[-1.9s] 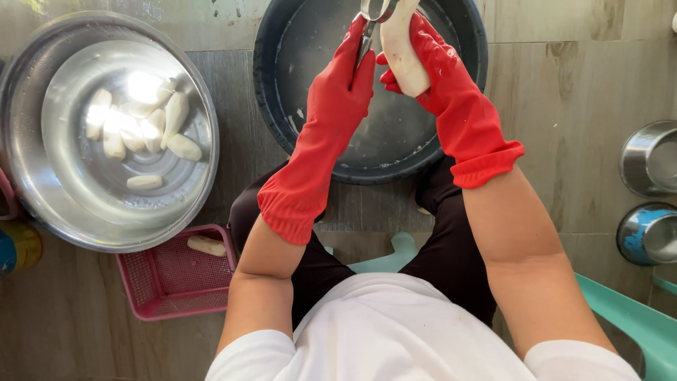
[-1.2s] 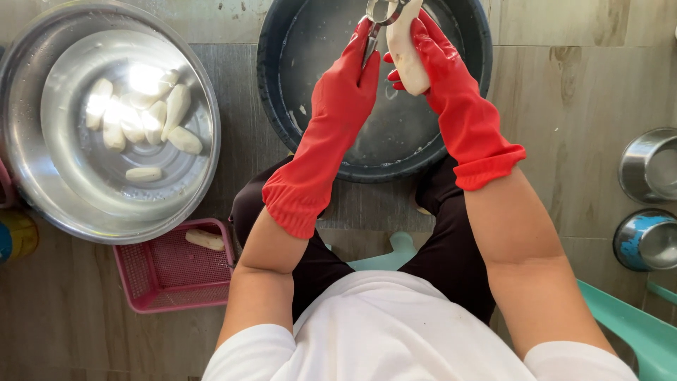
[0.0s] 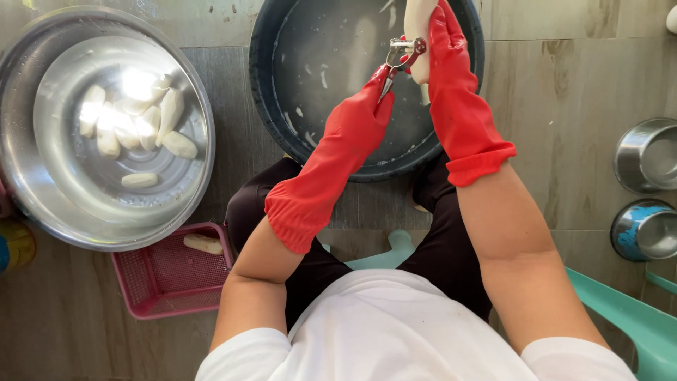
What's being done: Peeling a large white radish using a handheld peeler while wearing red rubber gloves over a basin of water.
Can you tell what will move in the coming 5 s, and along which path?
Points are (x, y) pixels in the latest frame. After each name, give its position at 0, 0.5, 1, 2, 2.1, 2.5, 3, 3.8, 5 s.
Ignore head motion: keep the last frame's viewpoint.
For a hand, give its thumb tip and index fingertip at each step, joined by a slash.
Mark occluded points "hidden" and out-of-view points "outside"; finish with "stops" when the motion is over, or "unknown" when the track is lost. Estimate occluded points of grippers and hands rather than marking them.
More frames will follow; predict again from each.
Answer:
metal handheld peeler: (398, 60) (393, 51) (410, 81) (378, 42) (370, 55) (251, 60) (226, 85) (322, 108) (324, 116)
small curved white radish: (418, 32) (426, 28) (454, 22) (425, 35) (407, 42) (285, 44) (190, 138) stops
large long white radish: (362, 51) (362, 51) (362, 51) (362, 51) (362, 51) (362, 51) (362, 51) (362, 51) (368, 31)
left hand: (386, 97)/(383, 67) (384, 90)/(380, 59) (395, 108)/(396, 80) (375, 71)/(369, 68) (389, 64)/(366, 46) (278, 57)/(287, 75) (241, 86)/(248, 91) (323, 121)/(317, 109) (327, 129)/(320, 119)
right hand: (432, 26)/(436, 2) (416, 53)/(413, 30) (482, 6)/(452, 2) (417, 25)/(412, 28) (399, 36)/(387, 37) (365, 46)/(358, 44) (404, 34)/(401, 34) (391, 90)/(401, 78) (357, 80)/(364, 78)

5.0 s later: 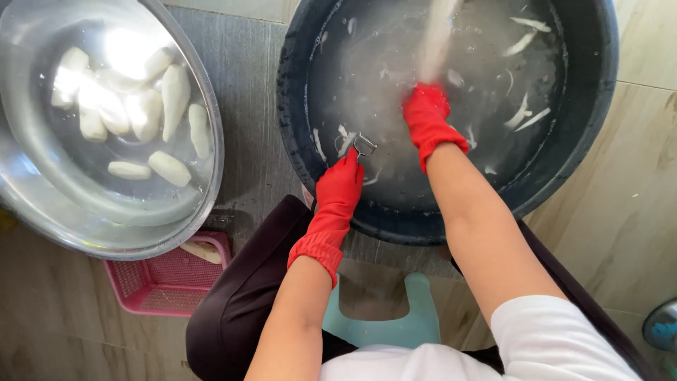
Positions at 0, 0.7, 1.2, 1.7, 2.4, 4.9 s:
metal handheld peeler: (358, 149) (361, 148) (360, 148) (360, 147) (443, 149) (467, 202)
large long white radish: (437, 40) (429, 38) (421, 64) (412, 118) (454, 154) (512, 155)
left hand: (358, 167)/(352, 152) (357, 166)/(352, 149) (357, 167)/(352, 150) (359, 165)/(352, 148) (425, 174)/(427, 148) (438, 226)/(449, 198)
right hand: (406, 103)/(415, 99) (411, 72)/(454, 43) (405, 115)/(432, 87) (399, 115)/(421, 99) (488, 157)/(448, 140) (561, 163)/(535, 139)

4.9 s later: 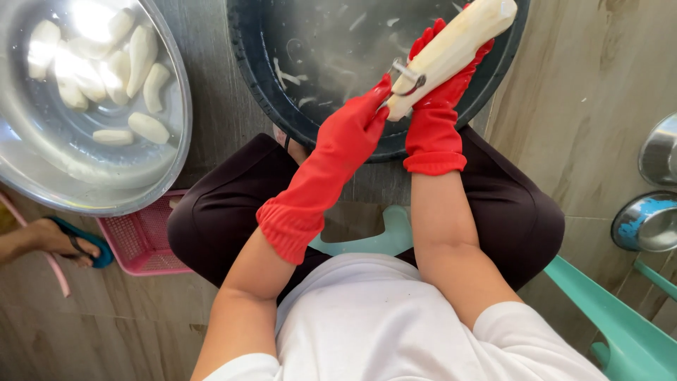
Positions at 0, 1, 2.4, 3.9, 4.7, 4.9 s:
metal handheld peeler: (400, 85) (380, 45) (367, 90) (350, 97) (337, 63) (340, 65)
large long white radish: (450, 53) (426, 58) (431, 54) (447, 46) (391, 71) (399, 53)
left hand: (379, 115)/(383, 84) (385, 87)/(370, 47) (357, 117)/(353, 83) (346, 122)/(335, 91) (341, 90)/(322, 60) (342, 90)/(324, 57)
right hand: (489, 46)/(461, 26) (368, 91)/(386, 87) (469, 53)/(419, 30) (480, 38)/(443, 11) (376, 92)/(386, 86) (383, 102)/(391, 96)

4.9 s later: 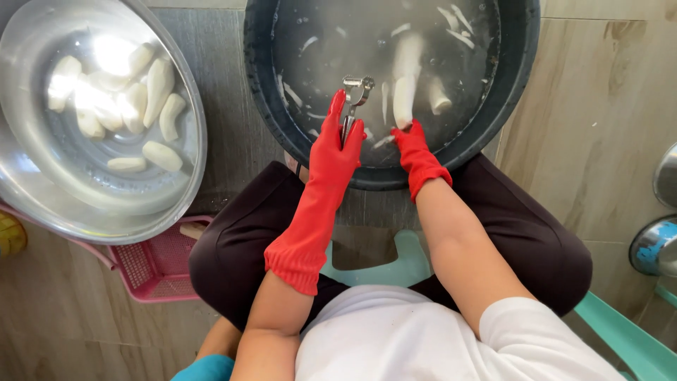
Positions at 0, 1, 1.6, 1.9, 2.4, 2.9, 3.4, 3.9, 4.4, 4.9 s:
metal handheld peeler: (354, 99) (361, 84) (387, 87) (442, 78) (370, 24) (400, 1) (404, 10) (412, 2) (417, 6) (432, 1)
large long white radish: (406, 79) (405, 28) (373, 71) (397, 35) (442, 66) (441, 52) (460, 54) (463, 55) (458, 48) outside
left hand: (357, 124)/(339, 92) (370, 114)/(345, 79) (398, 120)/(372, 81) (435, 133)/(424, 71) (377, 97)/(344, 11) (407, 76)/outside (411, 72)/outside (417, 72)/outside (401, 69)/outside (416, 65)/(407, 3)
right hand: (392, 127)/(399, 120) (388, 59)/(412, 44) (380, 72)/(378, 70) (397, 86)/(392, 81) (410, 103)/(397, 71) (418, 81)/(402, 62) (429, 76)/(418, 50) (435, 77)/(424, 52) (423, 98)/(436, 47) (461, 45)/(449, 28)

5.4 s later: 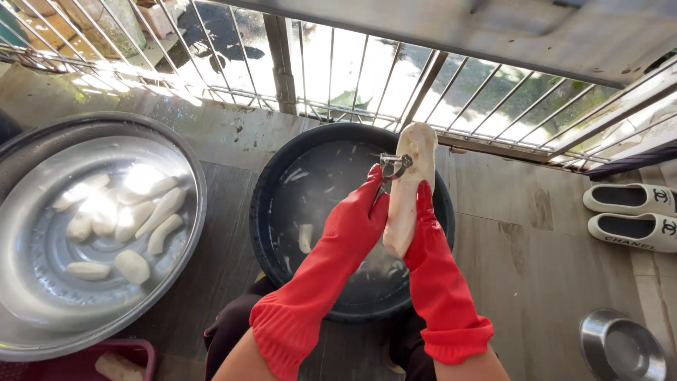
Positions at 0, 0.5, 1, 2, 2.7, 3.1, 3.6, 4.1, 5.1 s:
metal handheld peeler: (391, 169) (398, 203) (395, 175) (395, 195) (392, 184) (413, 187) (386, 228) (399, 237) (400, 217)
large long white radish: (409, 188) (426, 187) (415, 186) (411, 190) (441, 187) (428, 198) (450, 198) (462, 196) (449, 203)
left hand: (385, 198)/(379, 170) (385, 223)/(386, 201) (382, 204)/(382, 174) (380, 224)/(382, 193) (383, 216)/(384, 184) (395, 219)/(395, 183) (372, 248)/(378, 222) (379, 253)/(389, 226) (383, 240)/(390, 211)
right hand: (415, 183)/(407, 187) (432, 193)/(421, 193) (424, 207)/(408, 197) (423, 209)/(419, 196) (462, 200)/(417, 188) (445, 198)/(419, 187) (464, 198)/(440, 188) (483, 200)/(454, 183) (474, 207)/(451, 187)

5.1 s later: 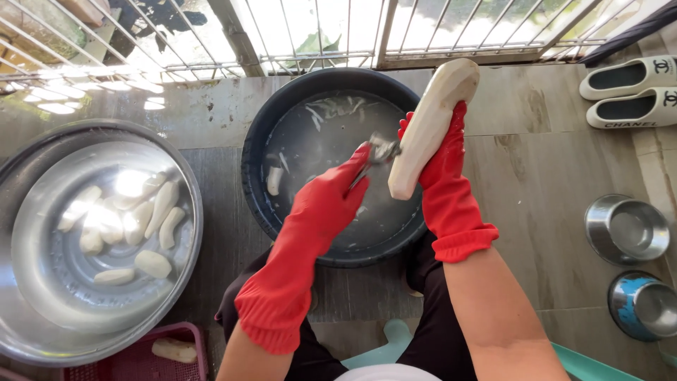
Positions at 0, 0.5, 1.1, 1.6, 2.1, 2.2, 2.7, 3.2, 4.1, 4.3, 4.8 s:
metal handheld peeler: (378, 155) (372, 165) (386, 147) (389, 143) (382, 164) (394, 159) (402, 165) (401, 164) (376, 123) (389, 136) (394, 166)
large long white radish: (432, 127) (422, 135) (411, 139) (425, 135) (452, 131) (448, 131) (452, 130) (451, 132) (441, 108) (455, 107) (458, 116)
left hand: (365, 183)/(366, 151) (360, 191)/(364, 163) (372, 179)/(371, 146) (373, 176)/(373, 143) (368, 193)/(372, 168) (376, 187)/(379, 163) (380, 194)/(388, 173) (367, 194)/(379, 177) (384, 158)/(368, 132) (372, 167)/(372, 135) (375, 190)/(379, 163)
right hand: (457, 125)/(432, 110) (447, 116)/(412, 113) (435, 121)/(405, 117) (460, 115)/(425, 95) (483, 111)/(453, 105) (479, 111)/(450, 106) (485, 112)/(457, 109) (487, 112)/(459, 113) (446, 111)/(427, 98) (457, 111)/(447, 100) (472, 108)/(460, 109)

